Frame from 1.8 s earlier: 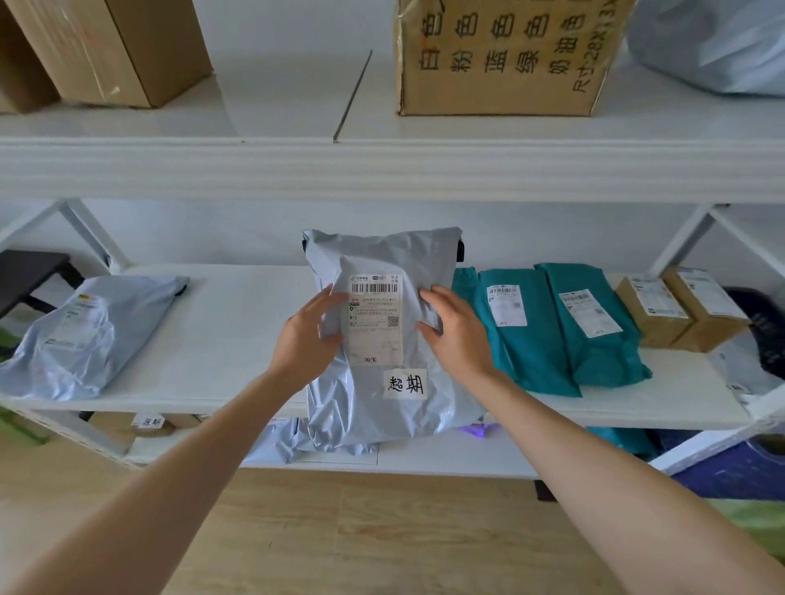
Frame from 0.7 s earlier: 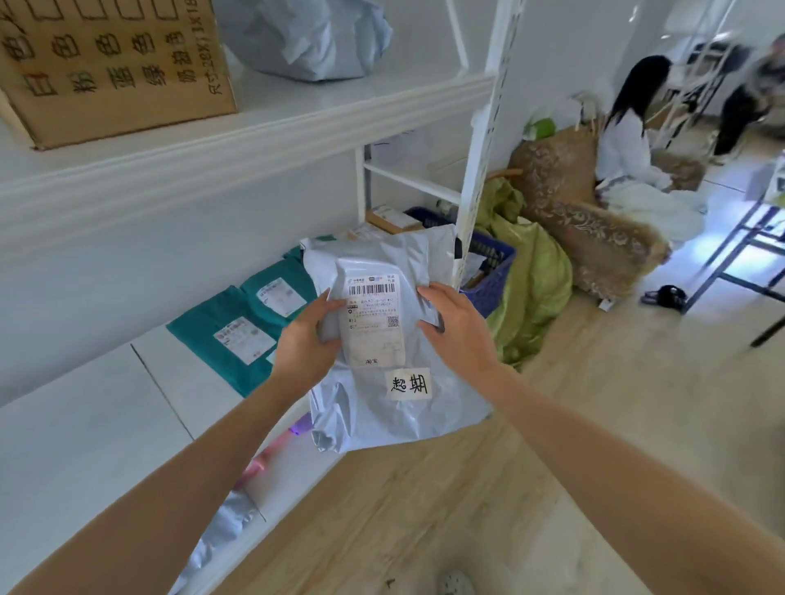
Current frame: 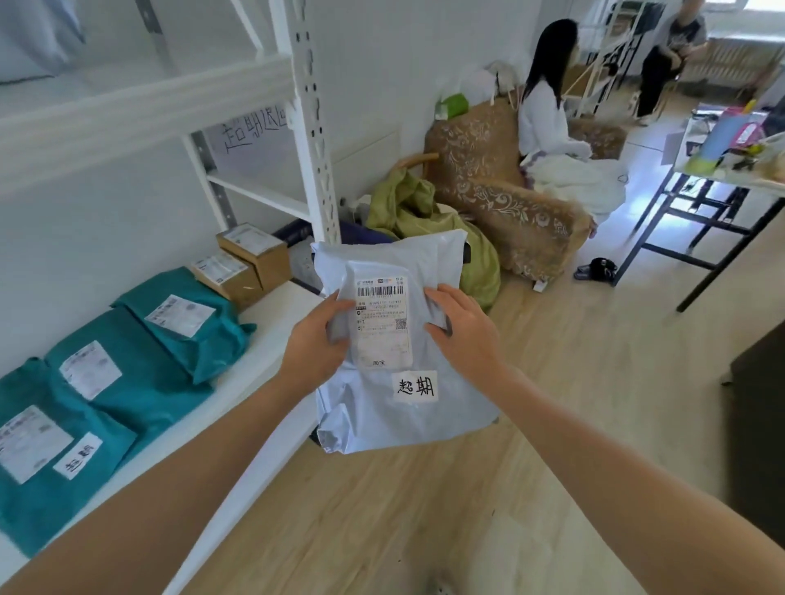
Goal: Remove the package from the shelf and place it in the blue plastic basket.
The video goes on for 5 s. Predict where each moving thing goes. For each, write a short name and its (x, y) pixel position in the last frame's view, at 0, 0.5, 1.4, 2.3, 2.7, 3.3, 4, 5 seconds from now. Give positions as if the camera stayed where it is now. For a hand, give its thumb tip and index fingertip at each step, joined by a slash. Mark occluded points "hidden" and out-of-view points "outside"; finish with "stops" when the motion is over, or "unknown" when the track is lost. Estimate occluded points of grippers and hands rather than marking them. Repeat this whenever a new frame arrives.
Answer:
gray poly mailer with handwritten sticker: (395, 341) (464, 285) (420, 199) (357, 214) (336, 232) (329, 242) (330, 253) (336, 254)
left hand: (341, 337)/(352, 303) (417, 286)/(425, 259) (390, 212)/(390, 193) (340, 226)/(329, 214) (323, 246)/(312, 235) (325, 249)/(303, 237) (333, 266)/(307, 245) (329, 248)/(308, 235)
right hand: (430, 327)/(428, 292) (488, 274)/(484, 247) (434, 189)/(424, 172) (363, 204)/(349, 200) (345, 220)/(330, 217) (343, 235)/(327, 229) (354, 251)/(323, 241) (350, 232)/(326, 224)

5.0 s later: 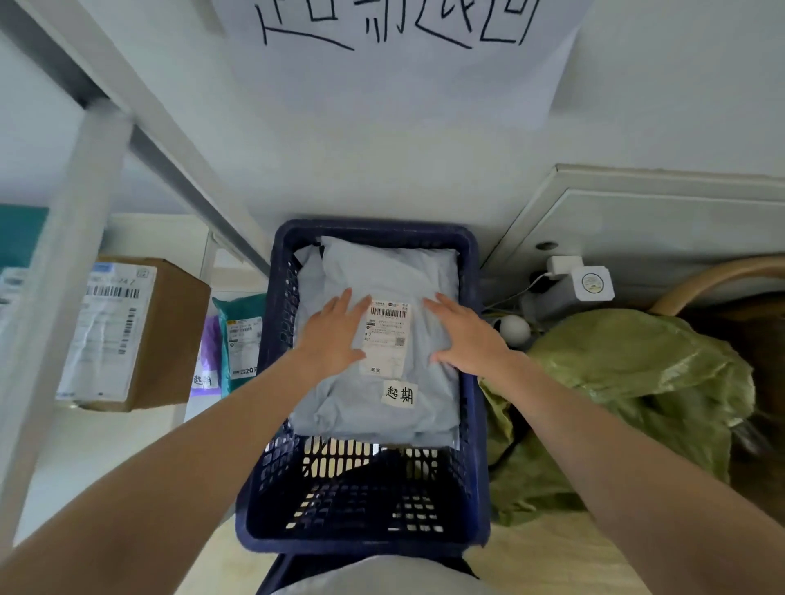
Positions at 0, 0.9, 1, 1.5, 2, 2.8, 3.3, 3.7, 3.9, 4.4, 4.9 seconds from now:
left hand: (364, 351)/(368, 289) outside outside outside outside outside outside outside outside outside outside
right hand: (431, 357)/(425, 294) outside/(359, 568) outside outside outside outside outside outside outside outside outside

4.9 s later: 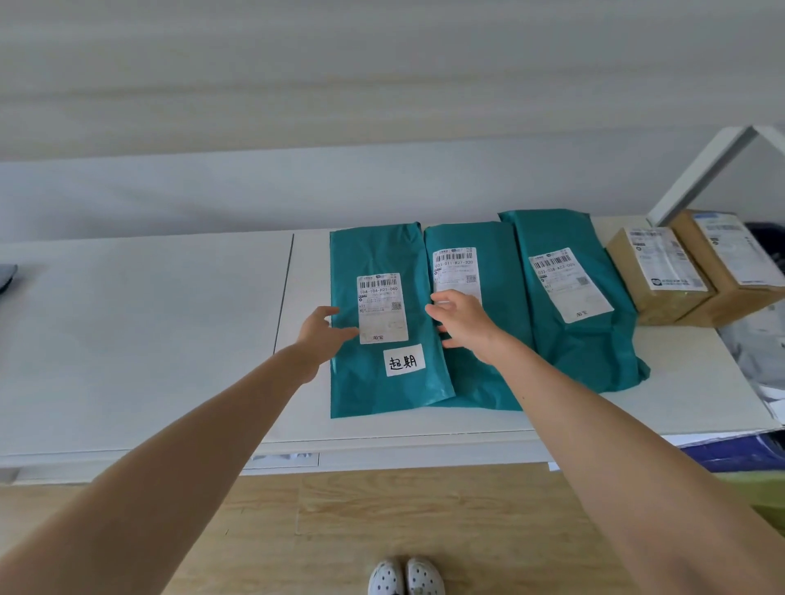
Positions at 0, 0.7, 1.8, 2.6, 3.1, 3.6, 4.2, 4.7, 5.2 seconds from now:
teal poly mailer with handwritten sticker: (385, 319) (369, 324) (349, 351) (392, 365) (446, 449) outside outside outside outside
left hand: (357, 330)/(338, 311) (339, 323)/(326, 319) (306, 362)/(299, 330) (339, 387)/(324, 346) (374, 465)/(367, 405) outside/(612, 558) outside outside outside
right hand: (429, 304)/(432, 296) (400, 311)/(414, 296) (394, 350)/(395, 300) (444, 365)/(443, 290) (515, 469)/(533, 371) outside outside outside outside

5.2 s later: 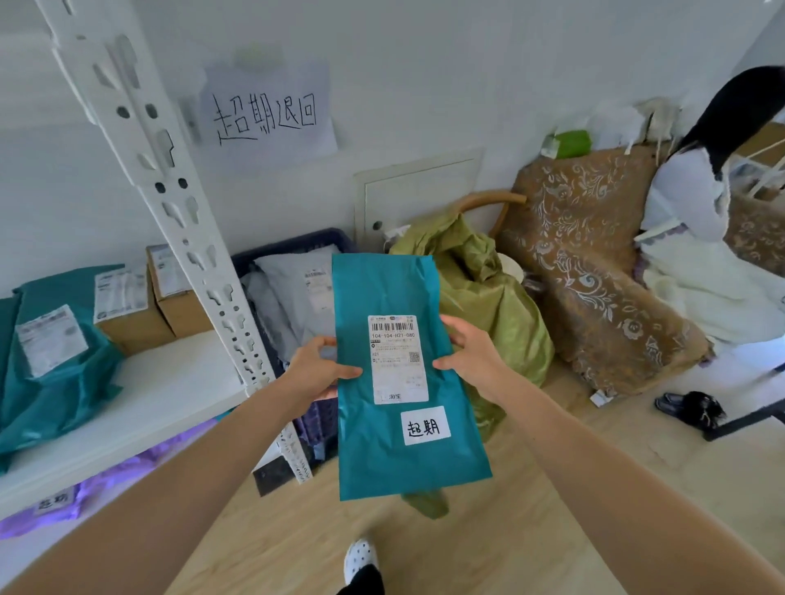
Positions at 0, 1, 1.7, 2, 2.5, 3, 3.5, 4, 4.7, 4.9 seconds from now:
teal poly mailer with handwritten sticker: (399, 372) (348, 280) (328, 285) (328, 283) (331, 288) (332, 294) (337, 291) stops
left hand: (363, 373)/(347, 345) (328, 286)/(311, 280) (312, 292)/(301, 286) (306, 290)/(291, 283) (320, 297)/(310, 273) (321, 303)/(312, 279) (324, 285)/(309, 271) (329, 301)/(312, 285) (221, 485)/(170, 461) (160, 521)/(98, 501)
right hand: (436, 367)/(435, 318) (371, 272)/(362, 256) (349, 277)/(338, 267) (348, 270)/(337, 252) (347, 284)/(325, 264) (345, 285)/(324, 268) (348, 279)/(328, 262) (351, 296)/(327, 271) (290, 412)/(246, 368) (246, 438)/(206, 387)

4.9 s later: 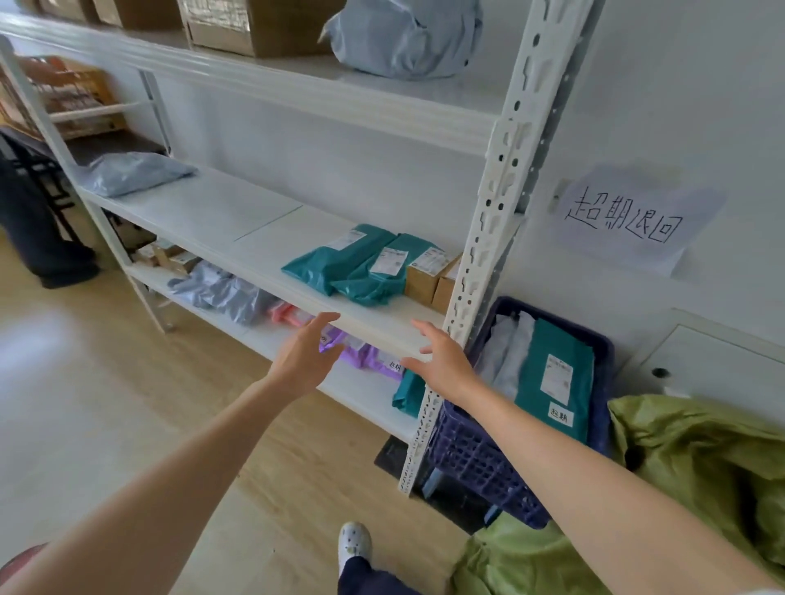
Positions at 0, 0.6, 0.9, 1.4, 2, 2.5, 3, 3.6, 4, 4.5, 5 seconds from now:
teal poly mailer with straight label: (337, 256) (337, 256) (337, 256) (337, 256) (337, 256) (352, 266) (340, 266) (327, 263) (319, 254) (304, 251) (284, 245)
left hand: (342, 341)/(339, 311) (307, 277)/(304, 259) (301, 266)/(299, 251) (292, 256)/(298, 247) (317, 255)/(321, 248) (323, 247)/(326, 238) (316, 244)/(313, 237) (307, 244)/(304, 244) (294, 242)/(294, 231) (279, 243)/(282, 230) (267, 236)/(268, 230)
right hand: (400, 357)/(412, 317) (354, 290)/(369, 270) (345, 281)/(362, 266) (329, 266)/(354, 256) (335, 263)/(360, 255) (337, 254)/(364, 252) (330, 253)/(358, 254) (318, 253)/(346, 245) (309, 248)/(339, 241) (296, 250)/(326, 244) (288, 246)/(305, 243)

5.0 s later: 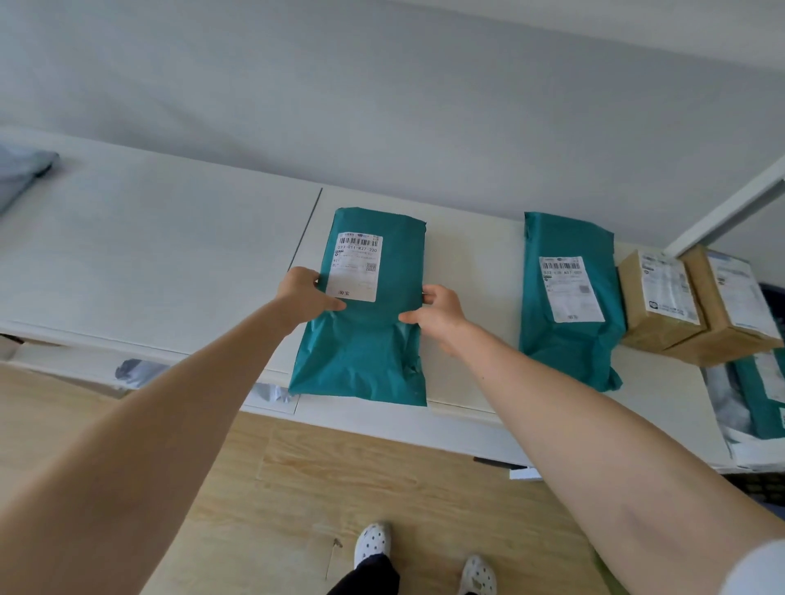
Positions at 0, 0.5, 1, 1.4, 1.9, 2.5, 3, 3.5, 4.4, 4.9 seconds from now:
teal poly mailer with straight label: (368, 304) (356, 286) stops
teal poly mailer with tilted label: (572, 299) (572, 299) (572, 299) (572, 299) (571, 303) (555, 331) (547, 331) (545, 327) (444, 316) (429, 313)
left hand: (344, 306)/(323, 283) (375, 284)/(352, 251) (511, 298)/(485, 264) (560, 314)/(533, 284) (555, 336)/(532, 299) (539, 358)/(504, 317) (537, 343)/(507, 322) (533, 340)/(508, 312) (431, 326)/(406, 301) (415, 306)/(398, 274)
right hand: (401, 320)/(413, 295) (428, 304)/(446, 274) (577, 308)/(593, 275) (616, 339)/(631, 321) (608, 341)/(610, 329) (603, 355)/(603, 353) (578, 350)/(597, 321) (573, 351)/(598, 318) (469, 335)/(491, 299) (476, 323)/(502, 291)

